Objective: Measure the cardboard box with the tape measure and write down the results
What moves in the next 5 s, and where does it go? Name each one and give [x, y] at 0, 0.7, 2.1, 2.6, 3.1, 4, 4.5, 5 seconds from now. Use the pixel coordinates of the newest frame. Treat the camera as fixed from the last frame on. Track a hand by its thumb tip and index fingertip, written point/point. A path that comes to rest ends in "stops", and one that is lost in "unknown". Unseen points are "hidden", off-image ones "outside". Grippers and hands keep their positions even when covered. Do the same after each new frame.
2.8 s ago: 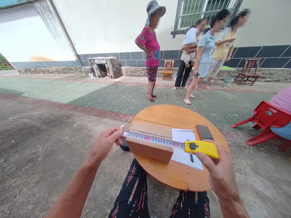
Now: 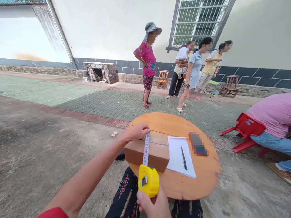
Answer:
yellow tape measure: [148, 180] [144, 175] hidden hidden [167, 181] [150, 135] [150, 136] [148, 144]
brown cardboard box: [148, 151] [148, 151] [148, 151] [148, 135] [148, 133] [151, 132] stops
left hand: [149, 130]/[147, 134] [150, 132]/[149, 136] [155, 160]/[157, 147] [153, 131]/[156, 125] [149, 124]/[150, 122] [137, 133]/[142, 131] [138, 135]/[147, 128] [139, 135]/[148, 131]
right hand: [139, 187]/[145, 176] [137, 179]/[140, 176] unknown

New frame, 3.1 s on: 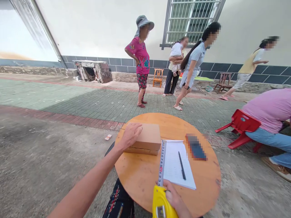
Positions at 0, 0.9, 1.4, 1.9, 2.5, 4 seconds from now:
yellow tape measure: [163, 204] [143, 143] [143, 144] [140, 154] [141, 157] [141, 159]
left hand: [141, 129]/[144, 126] [128, 141]/[134, 138] [129, 142]/[139, 134] [131, 143]/[141, 137] [131, 143]/[140, 137] [128, 141]/[139, 134]
right hand: [162, 188]/[157, 186] [140, 133]/[136, 142] [139, 135]/[138, 144] [138, 141]/[134, 152] [143, 145]/[135, 152] [143, 146]/[135, 154]

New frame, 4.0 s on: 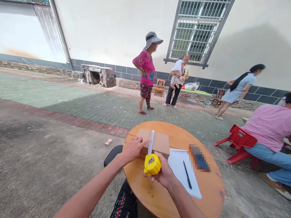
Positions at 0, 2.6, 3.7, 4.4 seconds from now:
yellow tape measure: [152, 165] [148, 141] stops
black pen: [187, 174] [187, 174] outside outside
left hand: [139, 147]/[149, 141] [130, 164]/[122, 152] unknown
right hand: [154, 152]/[146, 159] [183, 162]/[179, 161] outside [223, 206]/[221, 207]

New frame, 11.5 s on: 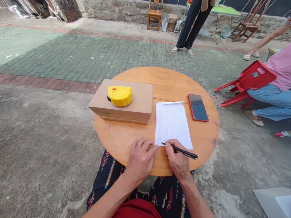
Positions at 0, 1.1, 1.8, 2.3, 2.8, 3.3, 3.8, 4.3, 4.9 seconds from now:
black pen: [180, 151] [182, 150] [181, 151] [188, 151] [180, 142] [180, 134] stops
left hand: [153, 152]/[159, 147] [153, 152]/[159, 147] [153, 153]/[159, 147] [152, 152]/[159, 147] [152, 152]/[159, 148] [152, 152]/[159, 148] [151, 151]/[155, 144] [151, 150]/[158, 142] [150, 152]/[155, 152]
right hand: [168, 143]/[166, 147] [169, 142]/[167, 145] [168, 143]/[166, 146] [174, 142]/[172, 142] [180, 138]/[175, 128] [197, 136]/[190, 127] [194, 135]/[186, 131] [202, 134]/[196, 130] [200, 134]/[195, 130]

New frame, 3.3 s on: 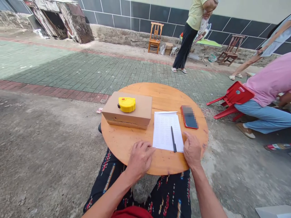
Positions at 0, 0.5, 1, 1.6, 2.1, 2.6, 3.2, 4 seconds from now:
yellow tape measure: [127, 104] [127, 104] [127, 104] [127, 104] [127, 104] [129, 105] [159, 109] [164, 142]
brown cardboard box: [128, 110] [128, 110] [128, 110] [128, 110] [128, 110] [128, 110] [128, 110] [127, 132]
left hand: [150, 153]/[156, 150] [149, 152]/[153, 146] [149, 151]/[155, 145] [149, 152]/[153, 153] [150, 155]/[151, 160] [151, 156]/[151, 159] [107, 115]/[109, 108] [109, 142]/[105, 131]
right hand: [188, 140]/[183, 132] [185, 139]/[180, 136] [192, 139]/[187, 135] [191, 138]/[187, 135] [184, 130]/[183, 124] [124, 111]/[129, 99] [163, 106]/[160, 105] [167, 142]/[167, 134]

